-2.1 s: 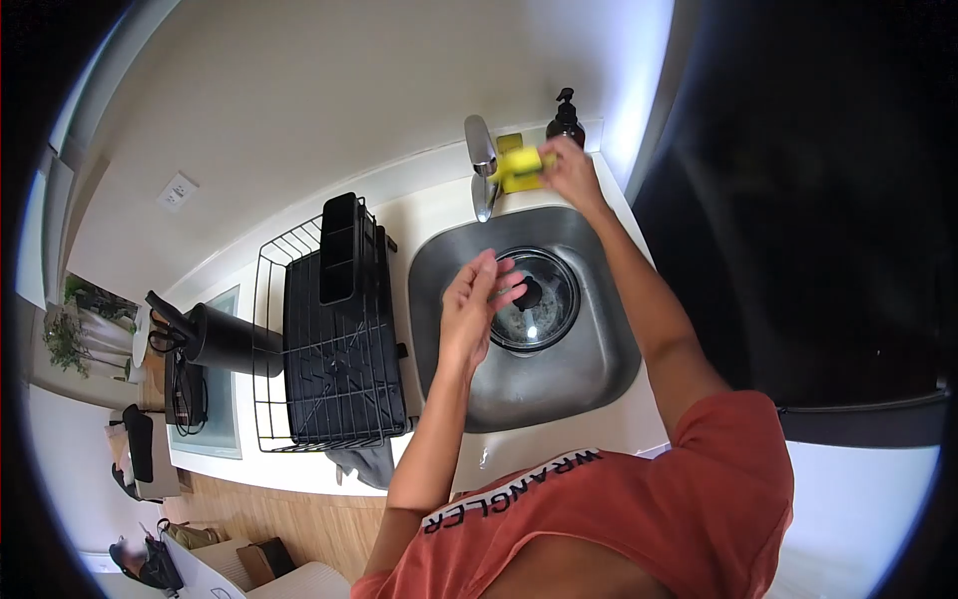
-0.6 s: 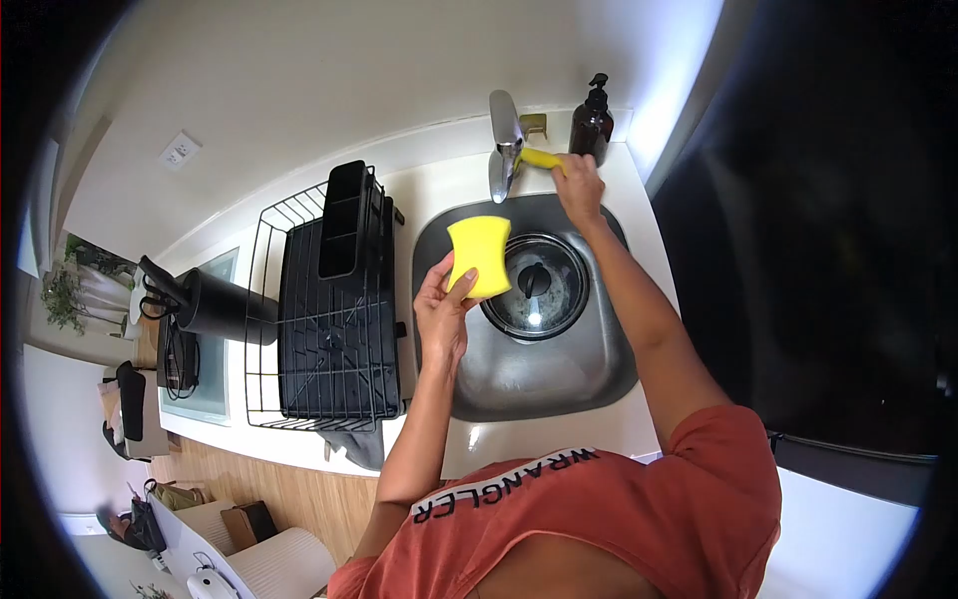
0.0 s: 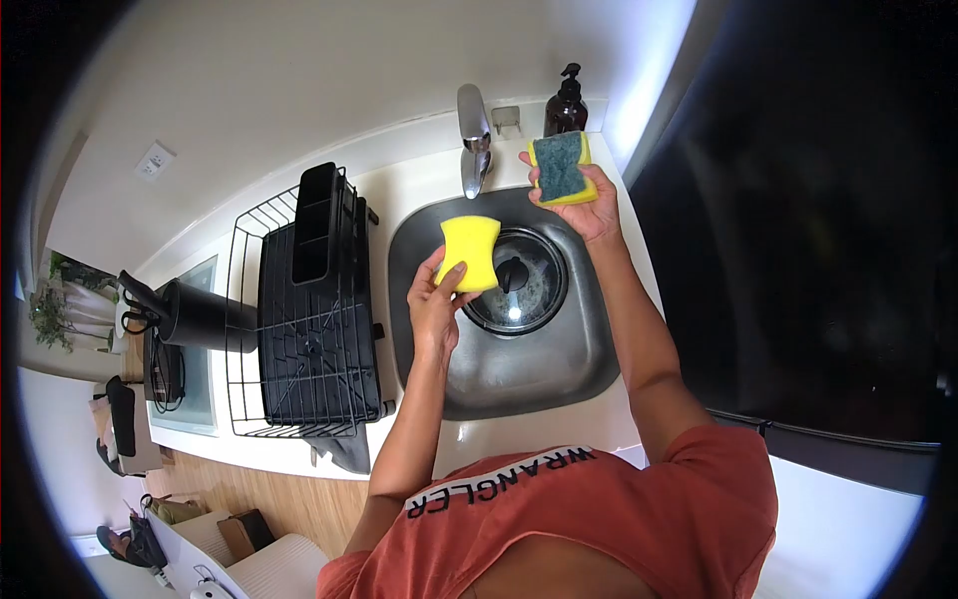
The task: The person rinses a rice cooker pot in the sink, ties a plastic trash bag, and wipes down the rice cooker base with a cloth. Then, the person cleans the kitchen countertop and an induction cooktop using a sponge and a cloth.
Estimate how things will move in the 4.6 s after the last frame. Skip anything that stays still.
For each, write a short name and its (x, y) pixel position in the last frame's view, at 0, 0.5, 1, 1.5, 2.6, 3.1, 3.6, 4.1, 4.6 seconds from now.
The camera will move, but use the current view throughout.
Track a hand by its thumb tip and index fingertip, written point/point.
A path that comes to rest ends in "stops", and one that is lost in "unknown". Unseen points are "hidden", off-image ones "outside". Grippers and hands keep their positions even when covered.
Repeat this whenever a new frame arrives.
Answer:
plain yellow sponge: (469, 252) (433, 174) (443, 173) stops
yellow sponge with green scouring pad: (561, 168) (546, 216) (516, 214) (529, 129) (530, 113) (527, 120) (517, 234) (489, 238) (488, 233)
left hand: (462, 264)/(451, 249) (428, 189)/(411, 183) (511, 192)/(511, 188) (537, 125)/(526, 117) (564, 123)/(534, 104) (559, 129)/(502, 108) (540, 242)/(515, 217) (479, 169)/(473, 182) (455, 165)/(466, 186)
right hand: (582, 161)/(545, 140) (533, 192)/(541, 212) (517, 185)/(509, 183) (553, 74)/(557, 67) (542, 78)/(538, 79) (541, 79)/(538, 77) (528, 204)/(519, 191) (480, 198)/(482, 202) (485, 192)/(474, 194)

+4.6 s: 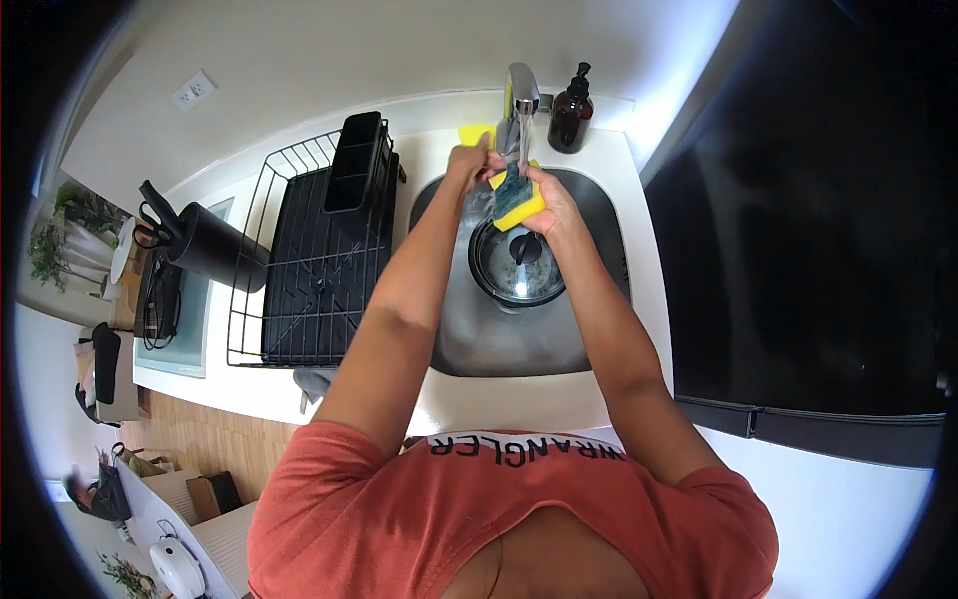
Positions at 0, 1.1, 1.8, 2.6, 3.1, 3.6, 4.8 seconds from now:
yellow sponge with green scouring pad: (516, 198) (523, 222) (547, 201) (610, 232) (542, 253) (135, 346) (134, 322)
black power cord with plug: (156, 310) (156, 310) (156, 310) (156, 310) (156, 310) (164, 296) (173, 330)
left hand: (490, 138)/(497, 158) (484, 258)/(476, 256) (511, 169)/(492, 180) (331, 474)/(326, 444) (163, 363)/(157, 349) (152, 299)/(151, 294) (144, 344)/(148, 342)
right hand: (519, 161)/(509, 162) (502, 207)/(502, 206) (534, 195)/(547, 211) (569, 227)/(592, 218) (502, 224)/(536, 200) (108, 374)/(123, 293) (137, 323)/(130, 313)

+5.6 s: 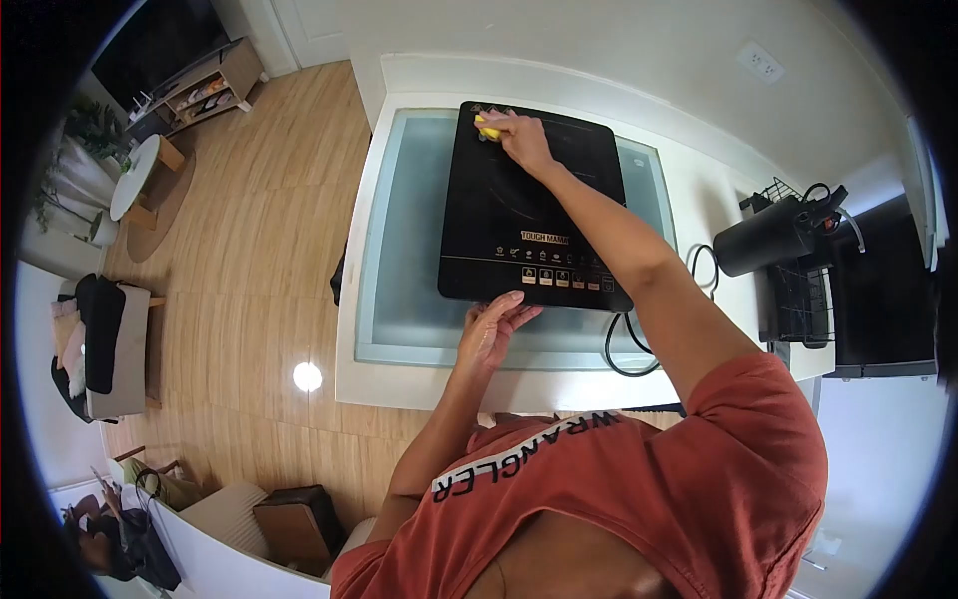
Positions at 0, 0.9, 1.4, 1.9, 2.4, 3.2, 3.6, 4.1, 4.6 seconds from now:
yellow sponge with green scouring pad: (489, 127) (557, 262) (543, 276) (485, 126) (550, 216) (495, 103) (486, 281) (519, 274) (518, 122)
left hand: (513, 295)/(517, 296) (521, 323)/(516, 308) (505, 309)/(506, 305) (507, 283)/(521, 283) (510, 286)/(517, 286) (513, 286)/(519, 287) (512, 327)/(516, 296) (509, 329)/(511, 309) (506, 297)/(511, 298)
right hand: (501, 130)/(473, 123) (572, 275)/(549, 258) (554, 290)/(520, 273) (473, 134)/(460, 119) (559, 221)/(528, 216) (486, 104)/(475, 102) (492, 306)/(467, 307) (521, 295)/(496, 289) (508, 135)/(489, 121)

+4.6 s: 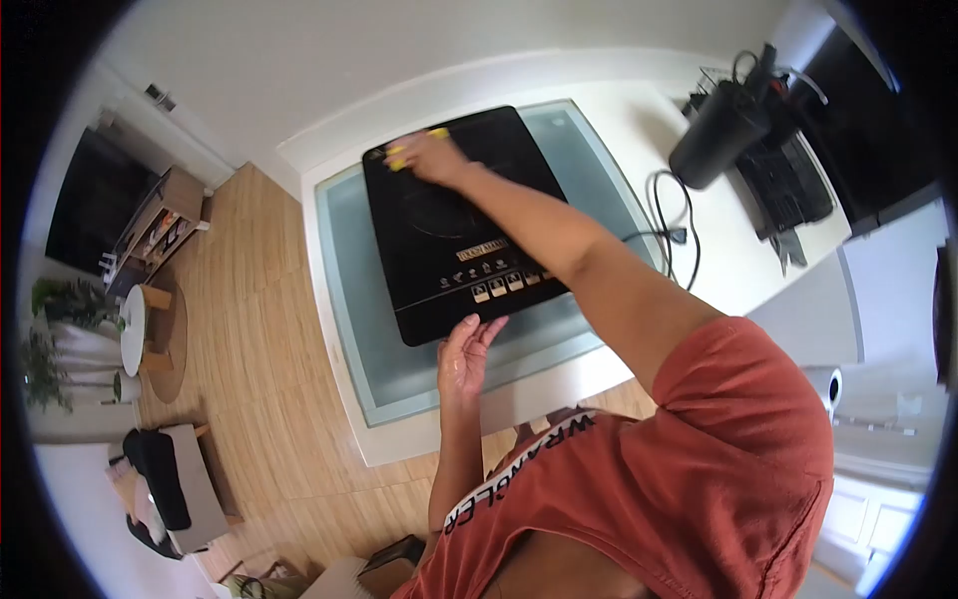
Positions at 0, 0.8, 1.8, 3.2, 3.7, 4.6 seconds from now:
yellow sponge with green scouring pad: (413, 148) (764, 244) (813, 237) stops
gray cloth: (787, 250) (787, 250) (784, 244) (475, 210) (420, 284) (405, 330)
left hand: (468, 321)/(473, 320) (482, 327)/(497, 323) (729, 320)/(704, 300) (471, 322)/(470, 326) (469, 319)/(472, 324) (485, 349)/(463, 320)
right hand: (411, 165)/(386, 162) (790, 249)/(784, 234) (791, 251)/(794, 240) (490, 233)/(468, 213) (431, 317)/(400, 308) (418, 365)/(399, 357)

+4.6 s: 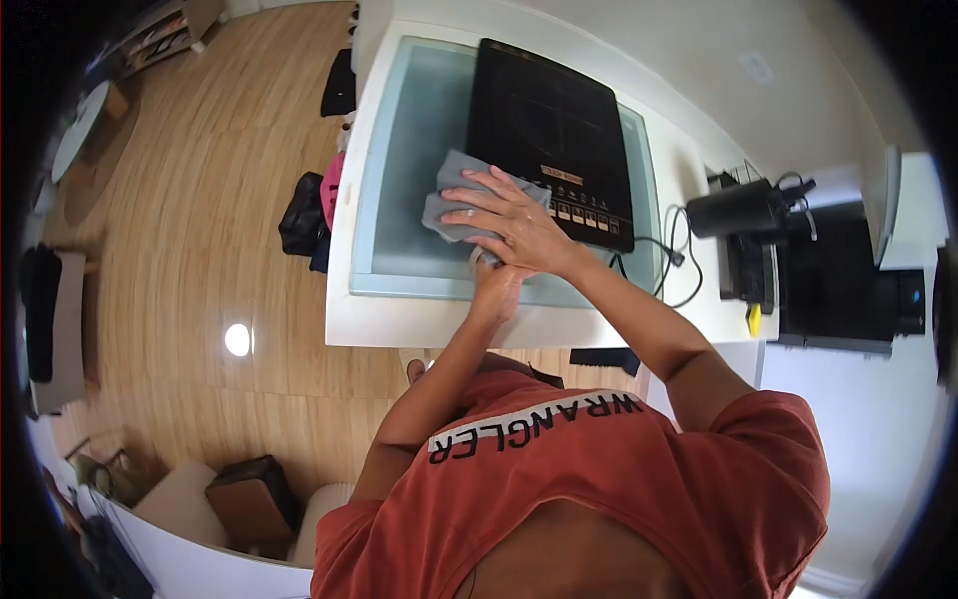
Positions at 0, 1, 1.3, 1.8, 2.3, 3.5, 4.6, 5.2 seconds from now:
gray cloth: (476, 202) (537, 69) (579, 189) (541, 60) (612, 203) (529, 132) (640, 206) (725, 339)
left hand: (536, 260)/(519, 226) (492, 203)/(487, 184) (490, 204)/(482, 185) (493, 205)/(477, 187) (493, 204)/(468, 188) (488, 208)/(487, 191) (498, 210)/(474, 188) (644, 310)/(645, 285)
right hand: (474, 242)/(460, 225) (515, 74)/(507, 55) (572, 203)/(556, 180) (519, 66)/(516, 51) (592, 219)/(595, 189) (484, 148)/(472, 124) (625, 207)/(634, 194) (748, 335)/(741, 326)

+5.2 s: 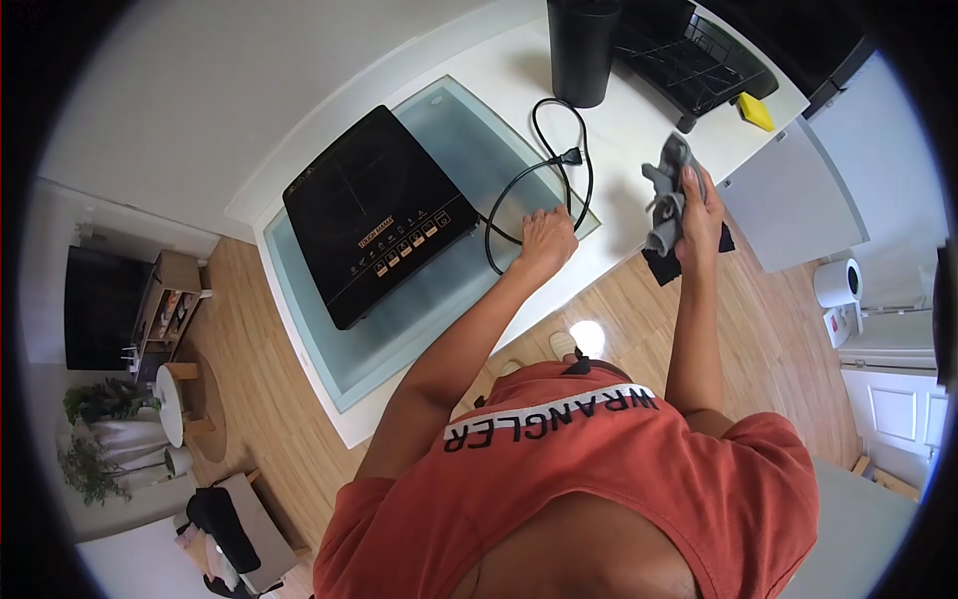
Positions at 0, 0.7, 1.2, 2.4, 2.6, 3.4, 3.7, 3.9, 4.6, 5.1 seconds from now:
gray cloth: (671, 195) (506, 112) outside outside outside (499, 141) (416, 98) (479, 38) (515, 143) (499, 180)
black power cord with plug: (542, 180) (505, 120) (494, 108) (387, 40) (488, 162) (318, 76) (355, 82) (433, 61) (499, 70) (518, 74)
left hand: (574, 238)/(554, 216) (508, 150)/(506, 142) (446, 167)/(445, 148) outside unknown
right hand: (687, 166)/(679, 159) (510, 68)/(523, 71) outside outside outside (487, 121)/(504, 98) (379, 96)/(390, 52) (446, 34)/(457, 9) (515, 154)/(508, 132) (504, 181)/(489, 169)

